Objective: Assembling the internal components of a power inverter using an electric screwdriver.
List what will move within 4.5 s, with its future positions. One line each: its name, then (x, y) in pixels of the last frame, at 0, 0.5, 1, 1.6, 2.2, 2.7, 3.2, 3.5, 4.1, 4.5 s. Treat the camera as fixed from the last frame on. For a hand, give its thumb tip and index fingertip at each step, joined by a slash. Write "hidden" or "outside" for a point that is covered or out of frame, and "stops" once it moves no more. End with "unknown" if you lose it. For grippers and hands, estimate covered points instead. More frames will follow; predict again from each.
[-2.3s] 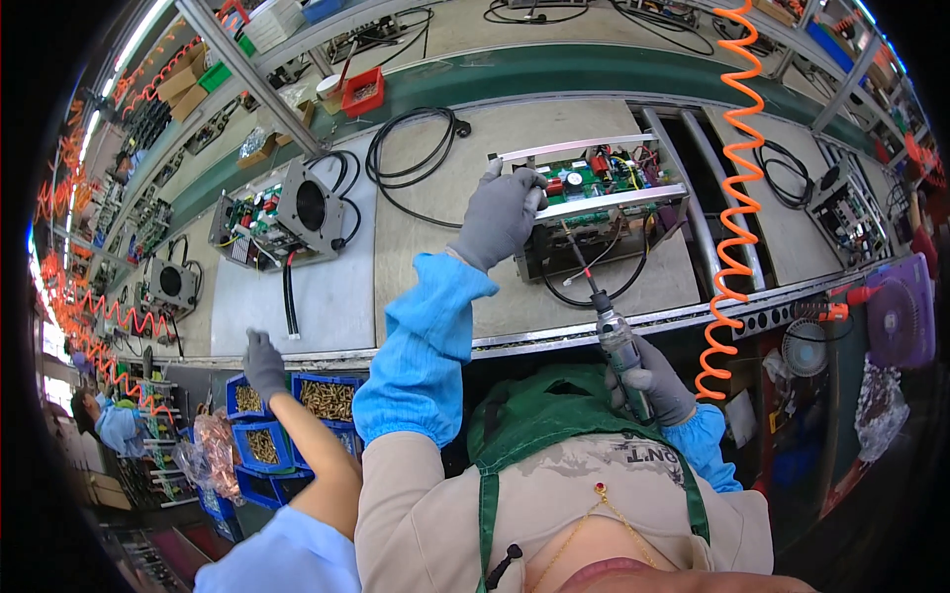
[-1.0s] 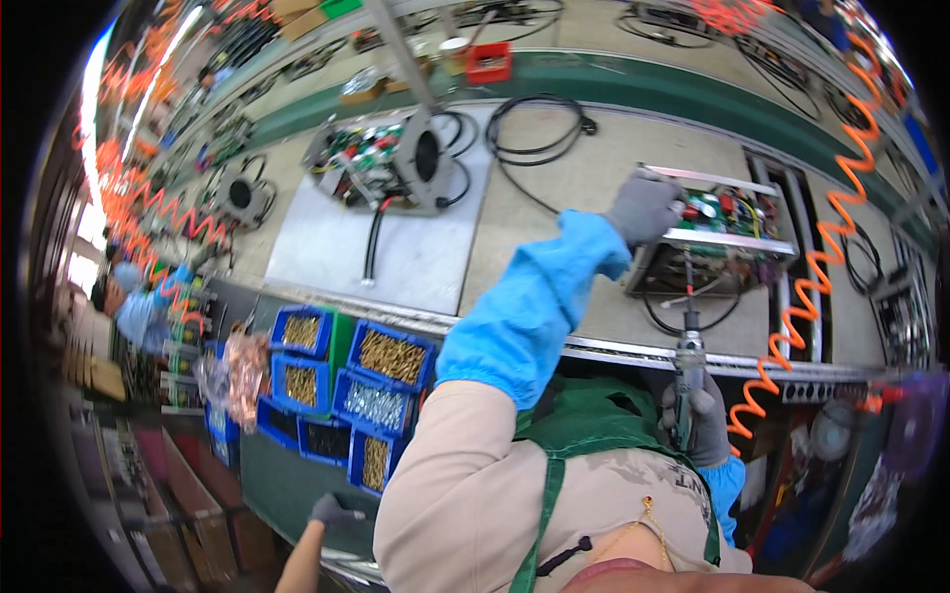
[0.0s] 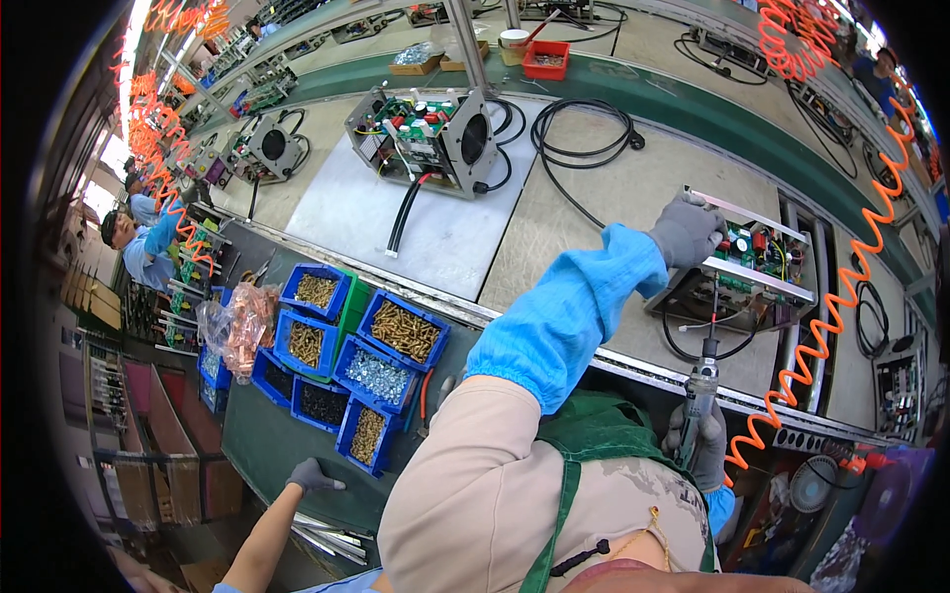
silver power screwdriver: (699, 396) (698, 395) (696, 392) (695, 393) (685, 391) (686, 389) (682, 386) stops
left hand: (712, 238)/(714, 237) (713, 240)/(715, 239) (714, 240)/(716, 241) (711, 248)/(718, 242) (703, 254)/(704, 249) (693, 268)/(707, 254) (697, 273)/(706, 255) (695, 275)/(711, 257) stops
right hand: (710, 417)/(693, 397) (707, 419)/(690, 396) (710, 416)/(683, 398) (696, 421)/(713, 371) (672, 425)/(702, 372) (673, 422)/(704, 372) (667, 419)/(698, 374) (664, 420)/(696, 372) stops

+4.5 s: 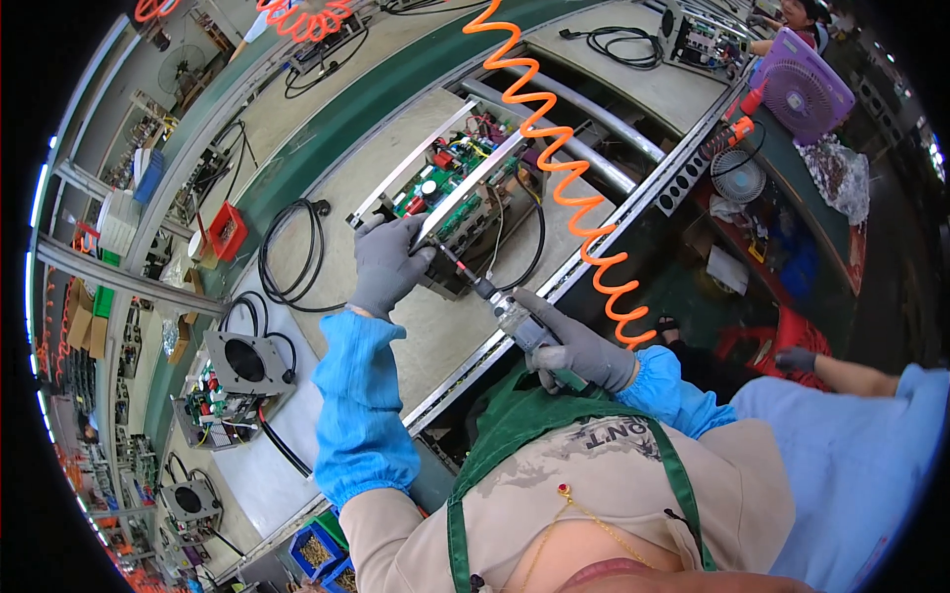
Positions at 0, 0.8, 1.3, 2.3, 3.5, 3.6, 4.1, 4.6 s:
open power inverter chassis: (453, 196) (465, 193) (454, 189) (485, 196) (468, 201) stops
silver power screwdriver: (522, 328) (583, 316) (572, 312) (565, 319) (542, 329) stops
left hand: (431, 253)/(429, 221) (427, 248)/(415, 221) (429, 246)/(416, 219) (431, 250)/(420, 216) (405, 260)/(411, 221) stops
right hand: (542, 365)/(518, 300) (588, 339)/(565, 282) (580, 332)/(553, 287) (570, 338)/(546, 291) (553, 353)/(524, 303) stops

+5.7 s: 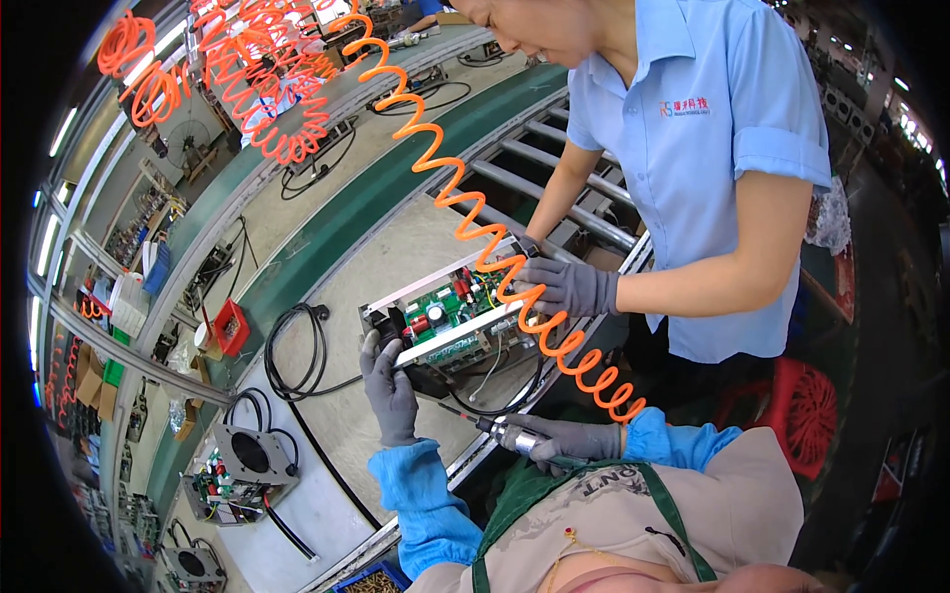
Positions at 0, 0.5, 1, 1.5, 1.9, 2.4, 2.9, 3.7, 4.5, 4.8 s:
open power inverter chassis: (448, 317) (449, 312) (451, 320) (463, 317) (423, 382) (364, 409) (365, 416) (362, 414) (367, 408) (366, 405)
silver power screwdriver: (522, 440) (528, 433) (530, 435) (586, 413) (636, 449) (572, 385) (541, 389) stops
left hand: (396, 375)/(398, 343) (396, 372)/(397, 339) (394, 376)/(397, 341) (402, 382)/(377, 364) (338, 359)/(333, 340) (300, 470)/(293, 471) (485, 447)/(468, 433) (474, 454)/(456, 437) (465, 442)/(458, 441) (449, 429)/(439, 427)
right hand: (533, 459)/(507, 419) (541, 453)/(515, 411) (548, 454)/(521, 413) (603, 436)/(575, 395) (661, 464)/(627, 428) (596, 397)/(568, 374) (565, 401)/(534, 383) stops

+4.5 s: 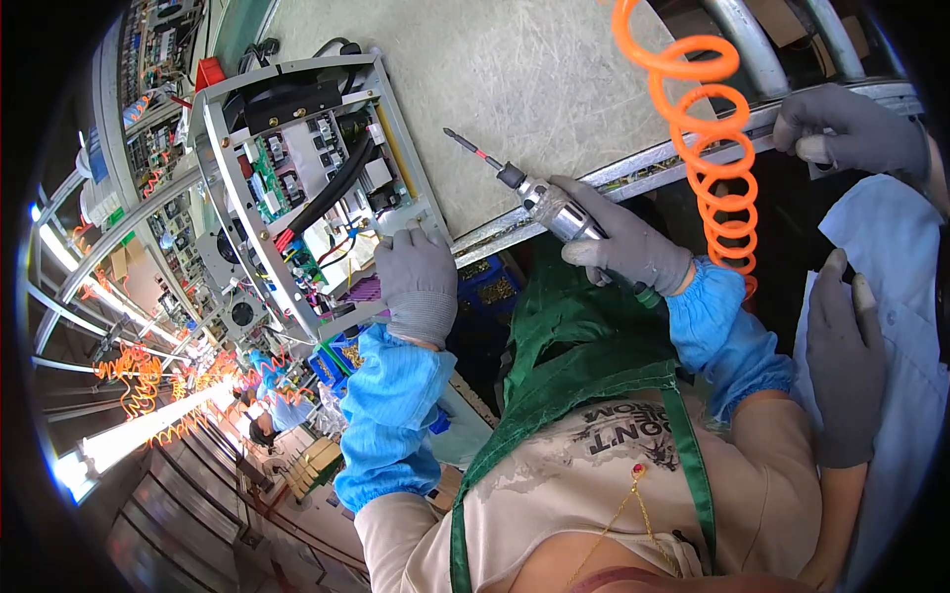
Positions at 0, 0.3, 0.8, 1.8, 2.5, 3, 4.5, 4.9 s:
open power inverter chassis: (315, 193) (316, 183) (309, 177) (327, 178) (328, 180) (329, 182) (340, 180) (338, 179)
silver power screwdriver: (561, 213) (560, 213) (555, 217) (541, 201) (537, 201) (540, 204) (536, 188) (541, 185)
left hand: (429, 251)/(426, 240) (414, 224)/(405, 214) (415, 208)/(409, 206) (490, 222)/(444, 211) (478, 214)/(426, 207) (480, 229)/(459, 206) (501, 221)/(491, 202) (494, 216)/(485, 202)
right hand: (577, 257)/(556, 187) (570, 259)/(553, 188) (574, 266)/(548, 179) (588, 239)/(524, 178) (580, 235)/(514, 181) (584, 235)/(518, 181) (584, 215)/(511, 185) (587, 219)/(516, 166)

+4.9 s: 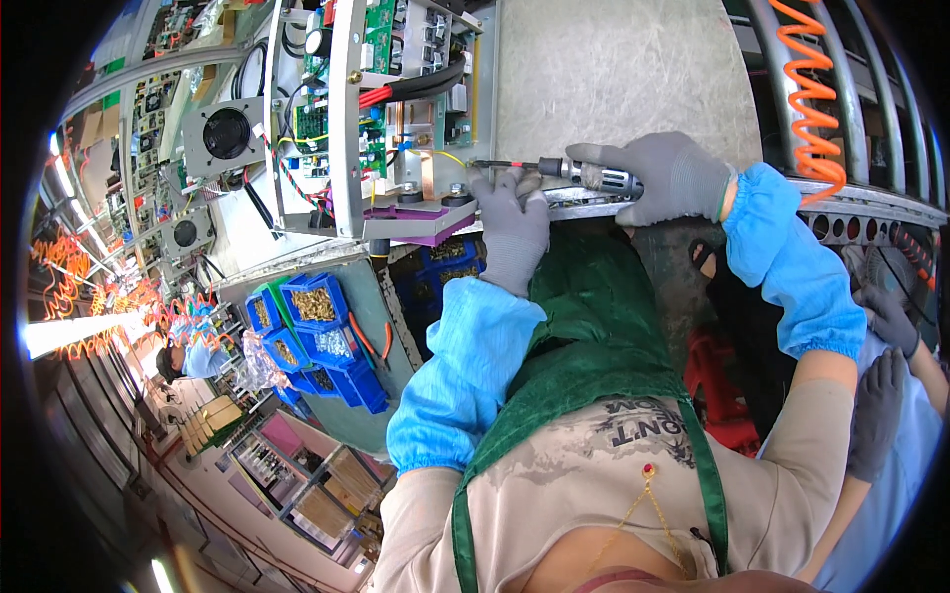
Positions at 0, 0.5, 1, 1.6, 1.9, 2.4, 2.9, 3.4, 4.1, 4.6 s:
open power inverter chassis: (386, 101) (387, 103) (383, 98) (380, 89) (381, 84) (397, 77) (416, 64) (618, 2) stops
silver power screwdriver: (601, 178) (601, 186) (597, 186) (595, 186) (598, 189) (654, 278) (686, 336) (655, 323) (526, 328) (208, 157)
beige pallet board: (591, 82) (591, 82) (591, 82) (591, 82) (591, 82) (591, 82) (509, 35) (537, 23) (512, 44) (512, 44)
left hand: (532, 195)/(523, 180) (527, 173)/(526, 177) (523, 193)/(516, 185) (480, 183)/(475, 167) (490, 191)/(483, 170) (445, 258)/(429, 238) (440, 214)/(427, 190) (489, 157)/(507, 129) (478, 297)/(520, 234) (294, 246)/(348, 247)
right hand: (634, 221)/(581, 153) (629, 229)/(577, 158) (626, 227)/(574, 156) (625, 227)/(575, 160) (625, 226)/(575, 160) (654, 324)/(652, 244) (670, 383)/(692, 305) (635, 366)/(671, 303) (498, 422)/(416, 382) (394, 296)/(365, 203)

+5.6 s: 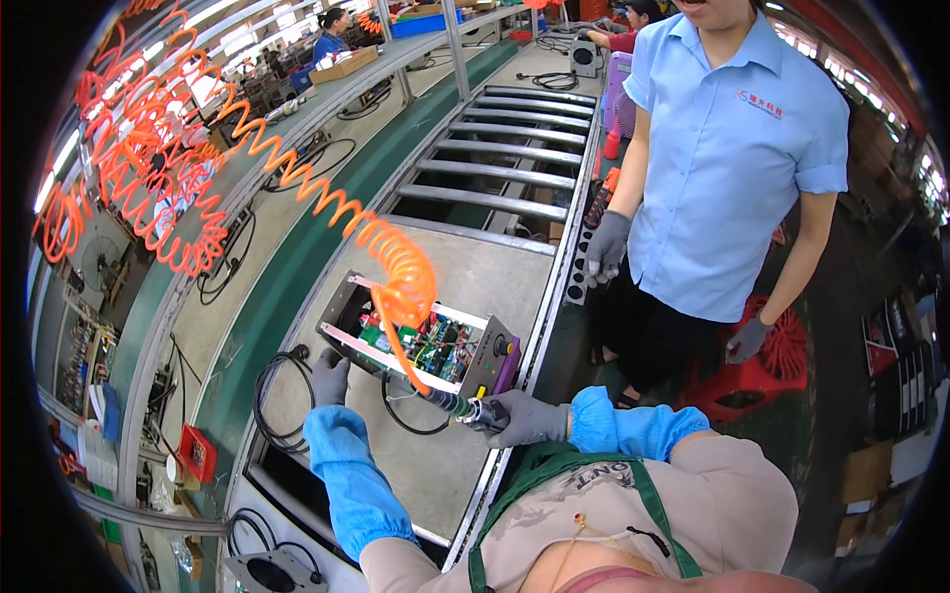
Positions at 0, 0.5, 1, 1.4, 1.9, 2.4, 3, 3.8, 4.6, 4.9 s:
open power inverter chassis: (419, 341) (408, 361) (383, 410) stops
silver power screwdriver: (472, 409) (504, 413) (460, 320) (494, 262) (470, 258) (500, 258) (503, 277) (522, 286) (549, 294) (485, 298)
left hand: (341, 361)/(332, 348) (345, 399)/(337, 399) (415, 482)/(397, 490) outside outside outside outside outside (411, 535)/(410, 530) (414, 479)/(421, 462)
right hand: (490, 445)/(477, 426) (504, 428)/(493, 408) (465, 352)/(450, 333) (481, 277)/(461, 268) (470, 266)/(440, 256) (491, 242)/(478, 243) (492, 307)/(464, 279) (512, 311)/(481, 282) (553, 293)/(510, 266) (500, 268)/(445, 244)

